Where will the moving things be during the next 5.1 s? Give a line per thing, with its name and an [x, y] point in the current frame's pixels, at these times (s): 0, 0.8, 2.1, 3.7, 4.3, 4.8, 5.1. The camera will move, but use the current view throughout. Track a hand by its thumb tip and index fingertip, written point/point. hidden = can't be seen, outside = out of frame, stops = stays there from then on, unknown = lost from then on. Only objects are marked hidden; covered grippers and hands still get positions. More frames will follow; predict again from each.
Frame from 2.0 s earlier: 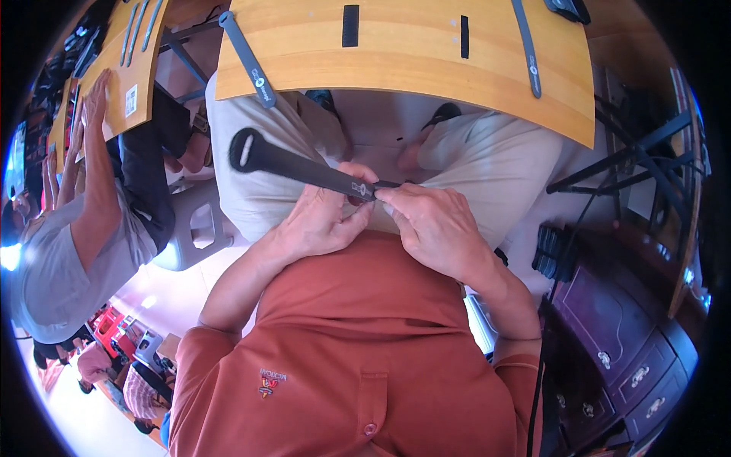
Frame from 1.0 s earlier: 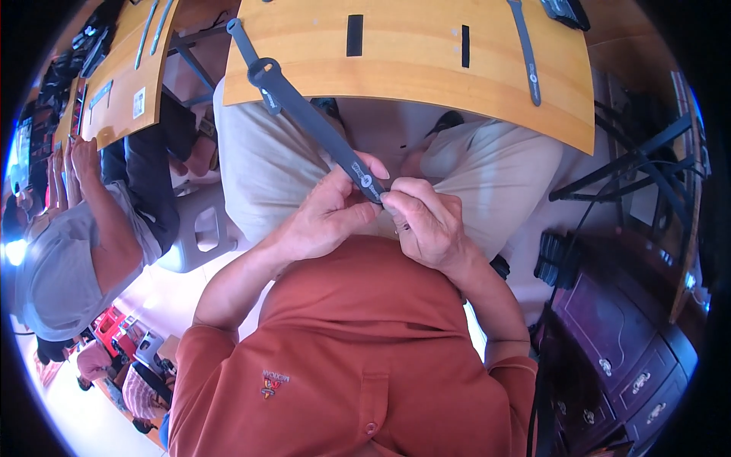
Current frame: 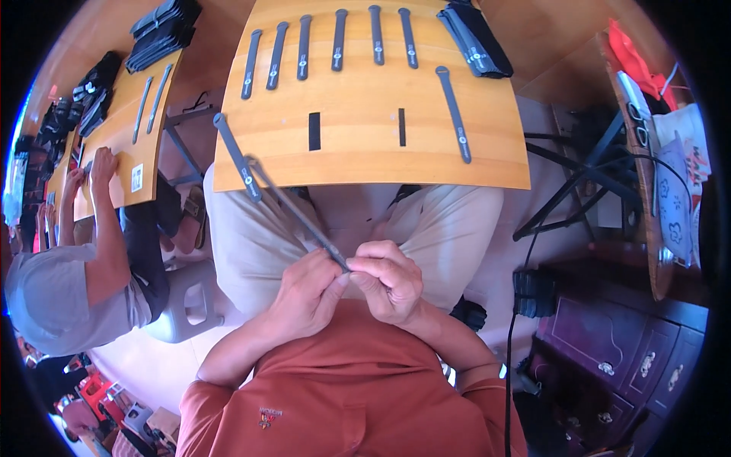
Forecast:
gray hook-and-loop cable strap: [299, 214] [368, 258] [366, 270] [354, 281] [333, 223] [351, 183] [352, 149]
gray hook-and-loop cable strap: hidden [545, 108] [508, 138] stops
small clear-handled screwdriver: hidden hidden [553, 164] [463, 76] stops
left hand: [346, 278]/[345, 275] [353, 343]/[344, 339] [360, 320]/[359, 316] [343, 272]/[349, 259] [279, 209]/[281, 208] [287, 186]/[288, 180] [294, 149]/[296, 151]
right hand: [349, 273]/[352, 261] [578, 146]/[581, 143] [545, 172]/[551, 157] [379, 303]/[369, 295] [394, 247]/[388, 238] [412, 184]/[409, 171] [417, 147]/[413, 138]

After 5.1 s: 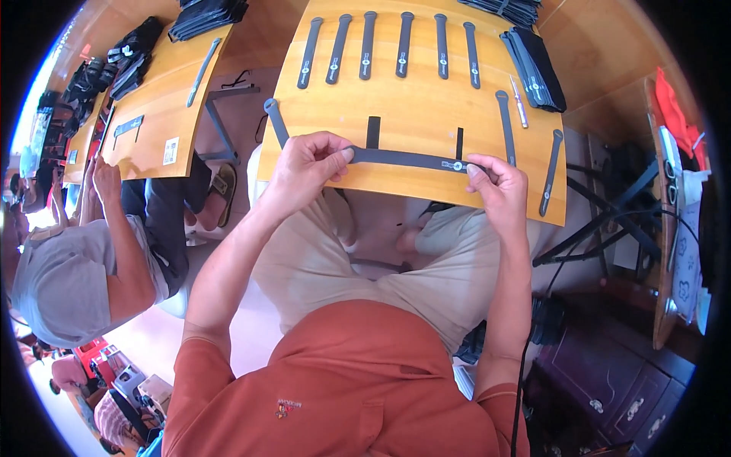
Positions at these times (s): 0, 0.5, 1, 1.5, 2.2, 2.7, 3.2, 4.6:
gray hook-and-loop cable strap: [408, 160] [418, 131] stops
left hand: [350, 151]/[350, 152] [357, 122]/[359, 123] [358, 124]/[355, 123] [361, 125]/[356, 124] [359, 125]/[355, 125] [362, 125]/[357, 124] [362, 124]/[356, 124] [362, 123]/[360, 119]
right hand: [469, 168]/[466, 159] [477, 140]/[476, 133] [477, 140]/[479, 135] [479, 139]/[481, 135] [479, 140]/[479, 135] [480, 138]/[479, 133] stops

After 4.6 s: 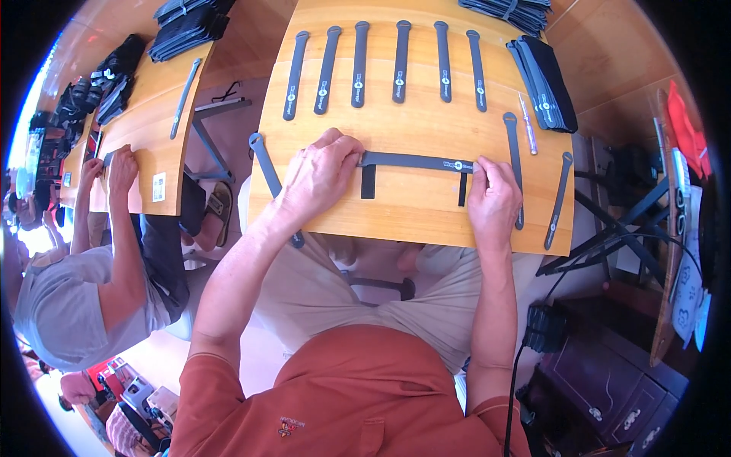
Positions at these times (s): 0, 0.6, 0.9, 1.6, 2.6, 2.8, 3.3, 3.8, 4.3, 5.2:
gray hook-and-loop cable strap: [272, 181] [272, 181] [272, 181] [272, 181] [297, 282] [339, 258] [407, 200] [417, 171] stops
left hand: [356, 156]/[355, 151] [365, 157]/[354, 154] [365, 156]/[355, 151] [335, 153]/[332, 142] [273, 242]/[296, 240] [294, 240]/[313, 245] [342, 190]/[348, 192] [356, 169]/[358, 168] [356, 169]/[353, 168] [354, 171]/[352, 171]
right hand: [480, 167]/[481, 158] [479, 166]/[481, 157] [412, 180]/[425, 154] [424, 204]/[447, 175] [362, 302]/[357, 300] [410, 276]/[412, 270] [470, 209]/[476, 196] [482, 180]/[484, 170] stops

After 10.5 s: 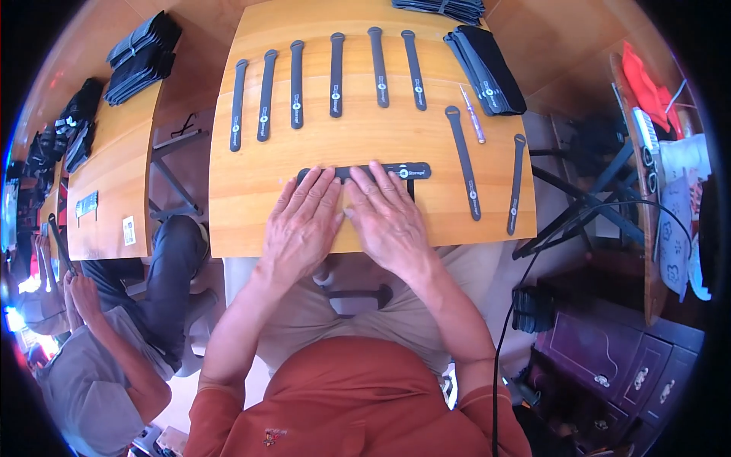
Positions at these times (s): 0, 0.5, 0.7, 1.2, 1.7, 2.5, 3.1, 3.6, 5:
gray hook-and-loop cable strap: [465, 161] [465, 161] [464, 161] [449, 228] [403, 269] [368, 191] [368, 185] [368, 184] [366, 190]
left hand: [336, 213]/[333, 181] [315, 222]/[306, 178] [316, 222]/[301, 177] [436, 288]/[434, 275] [375, 246]/[381, 247] [306, 193]/[309, 190] [303, 190]/[303, 189] [303, 191]/[303, 191] [298, 195]/[297, 193]
right hand: [358, 209]/[358, 182] [412, 200]/[427, 172] [444, 212]/[466, 189] [463, 273]/[467, 262] [432, 296]/[434, 288] [428, 189]/[426, 179] [431, 174]/[429, 167] [431, 175]/[431, 170] [426, 181]/[427, 173]

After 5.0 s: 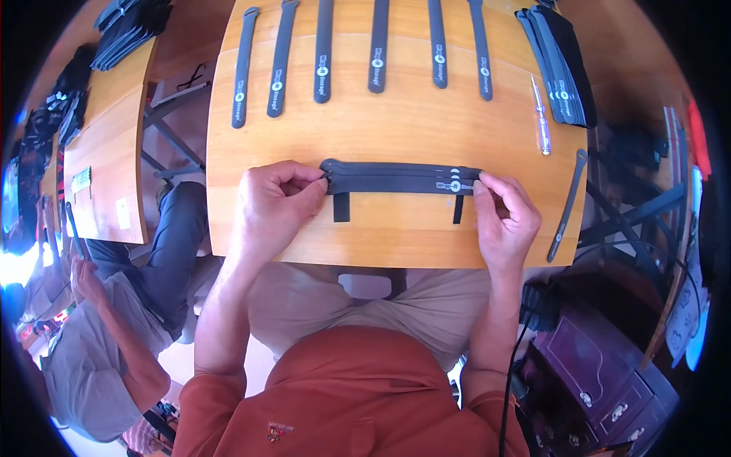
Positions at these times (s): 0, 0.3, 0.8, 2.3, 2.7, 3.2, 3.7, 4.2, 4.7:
left hand: [318, 184]/[317, 180] [322, 184]/[322, 180] [325, 183]/[325, 181] [322, 182]/[320, 177] [321, 179]/[314, 173] [327, 188]/[323, 175] [334, 196]/[337, 170] [332, 206]/[330, 167] [330, 210]/[318, 167]
right hand: [475, 186]/[478, 177] [479, 186]/[482, 177] [481, 185]/[484, 176] [478, 181]/[481, 176] [479, 180]/[480, 176] [377, 211]/[389, 176] [382, 211]/[396, 173] [464, 212]/[483, 185] [523, 254]/[547, 240]

